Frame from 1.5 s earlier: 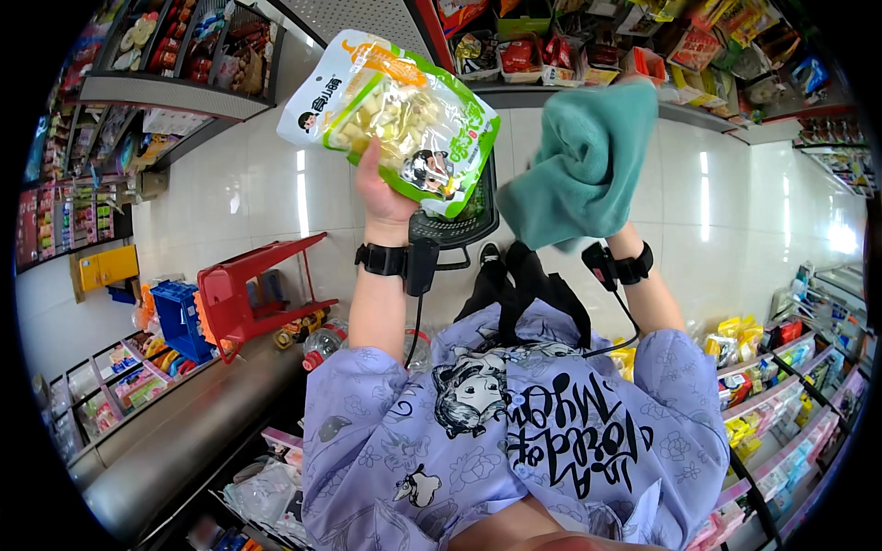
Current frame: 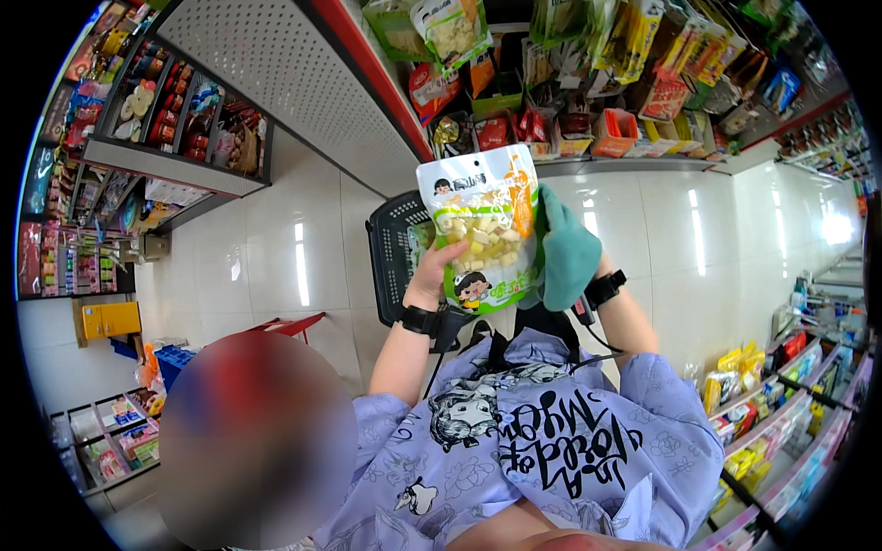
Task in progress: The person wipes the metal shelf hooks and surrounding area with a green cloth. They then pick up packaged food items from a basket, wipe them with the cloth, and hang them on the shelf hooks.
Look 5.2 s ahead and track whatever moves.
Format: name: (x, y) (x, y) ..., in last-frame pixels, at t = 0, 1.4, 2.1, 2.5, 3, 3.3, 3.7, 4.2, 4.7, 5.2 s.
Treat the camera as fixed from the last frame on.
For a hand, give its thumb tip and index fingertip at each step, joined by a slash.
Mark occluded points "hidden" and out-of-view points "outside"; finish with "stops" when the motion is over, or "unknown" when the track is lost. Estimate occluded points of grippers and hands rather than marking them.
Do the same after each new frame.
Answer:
green cloth: (566, 252) (514, 71) (578, 197) (549, 265) (569, 255) (556, 258) (472, 281) (469, 250) (433, 207) (522, 209)
green and white snack pouch: (484, 229) (451, 54) hidden hidden hidden hidden hidden (456, 46) stops
green and white snack pouch: hidden hidden (440, 269) (440, 269) (440, 274) (442, 270) (390, 254) (395, 225) (455, 289) (407, 222)
left hand: (466, 246)/(475, 219) (419, 25)/(407, 29) (413, 112)/(398, 106) (408, 265)/(404, 263) (437, 276)/(434, 276) (437, 286)/(440, 286) (431, 271)/(433, 272) (382, 255)/(393, 232) (425, 262)/(431, 236) (376, 245)/(400, 220)
right hand: (537, 228)/(536, 195) (498, 65)/(491, 57) (587, 219)/(584, 207) (553, 271)/(553, 263) (570, 269)/(572, 261) (559, 272)/(560, 261) (457, 285)/(448, 266) (440, 234)/(437, 212) (430, 208)/(422, 169) (519, 216)/(504, 200)

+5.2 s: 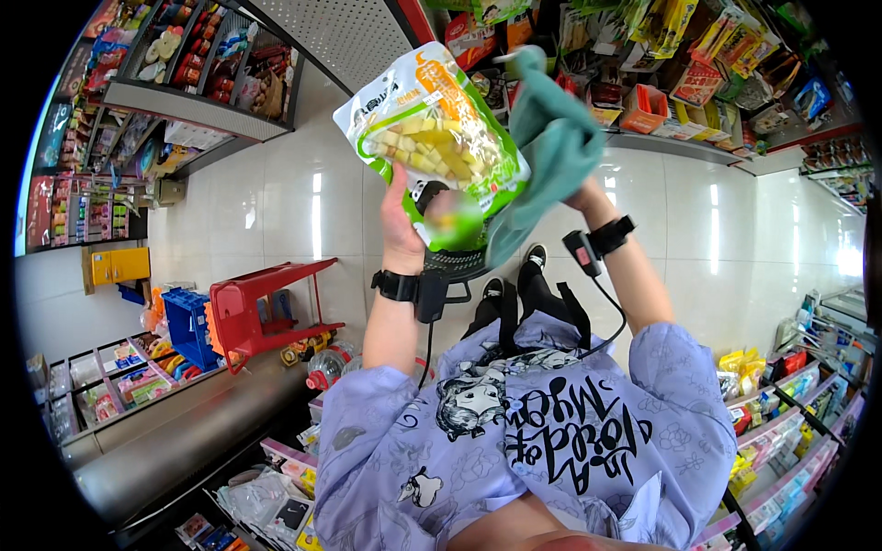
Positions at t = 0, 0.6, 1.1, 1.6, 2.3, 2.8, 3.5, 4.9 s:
green cloth: (549, 149) (508, 193) (505, 147) (550, 177) (605, 95) (563, 35) (557, 15) (568, 185)
green and white snack pouch: (434, 145) (416, 140) (426, 157) (420, 129) (545, 56) (509, 6) outside hidden
left hand: (401, 163)/(426, 144) (406, 175)/(442, 146) (429, 173)/(465, 149) (385, 131)/(422, 106) (511, 31)/(474, 21) outside outside (415, 187)/(411, 187)
right hand: (545, 154)/(530, 140) (520, 191)/(513, 165) (462, 168)/(456, 126) (531, 170)/(547, 137) (583, 98)/(578, 76) (542, 41)/(533, 22) (535, 20)/(530, 5) (585, 179)/(579, 167)

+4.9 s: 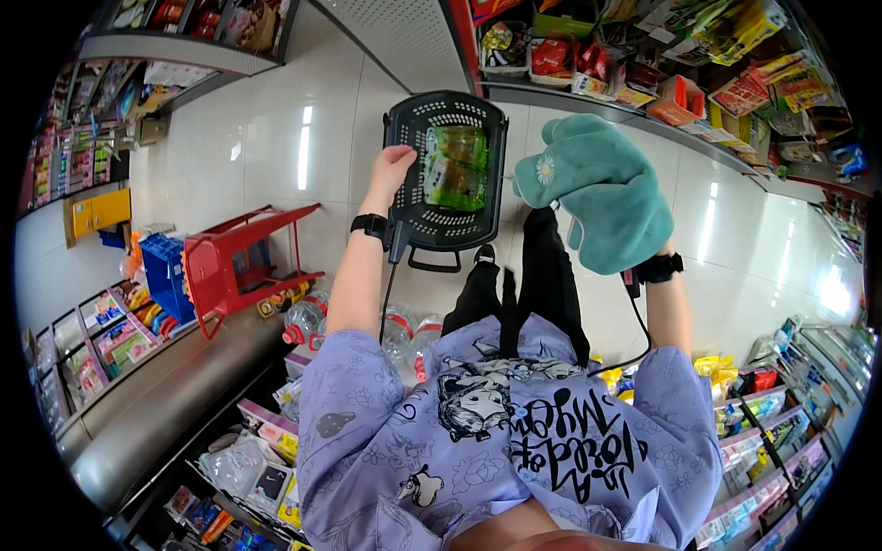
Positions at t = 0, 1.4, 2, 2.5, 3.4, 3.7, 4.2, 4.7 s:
green cloth: (601, 190) (507, 186) (513, 204) (502, 156) hidden hidden hidden (495, 217)
green and white snack pouch: (455, 180) (456, 186) (436, 162) (482, 260) (440, 153) (422, 111) (415, 114) (408, 116)
left hand: (416, 151)/(411, 149) (448, 201)/(462, 200) (428, 207)/(439, 176) (464, 222)/(477, 186) (432, 163)/(414, 122) (408, 162)/(459, 124) (465, 193)/(486, 166) (408, 178)/(428, 125)
right hand: (623, 191)/(616, 171) (509, 210)/(498, 185) (492, 170)/(489, 146) (452, 184)/(445, 139) unknown

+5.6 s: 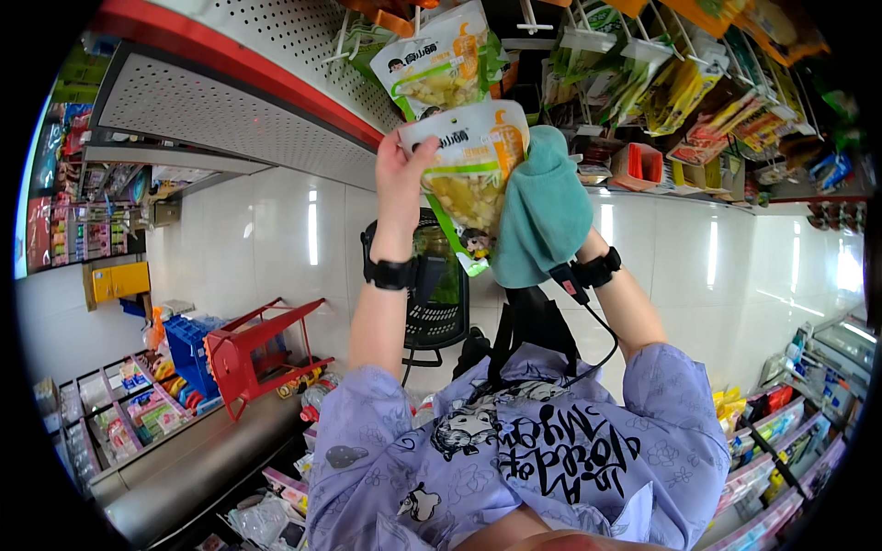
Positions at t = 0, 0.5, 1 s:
green cloth: (543, 207) (514, 137) (545, 160)
green and white snack pouch: (469, 179) (441, 102) (455, 97)
left hand: (433, 142)/(412, 125) (398, 66)/(382, 71) (401, 56)/(382, 63)
right hand: (526, 192)/(521, 172) (491, 113)/(490, 101) (538, 148)/(534, 128)

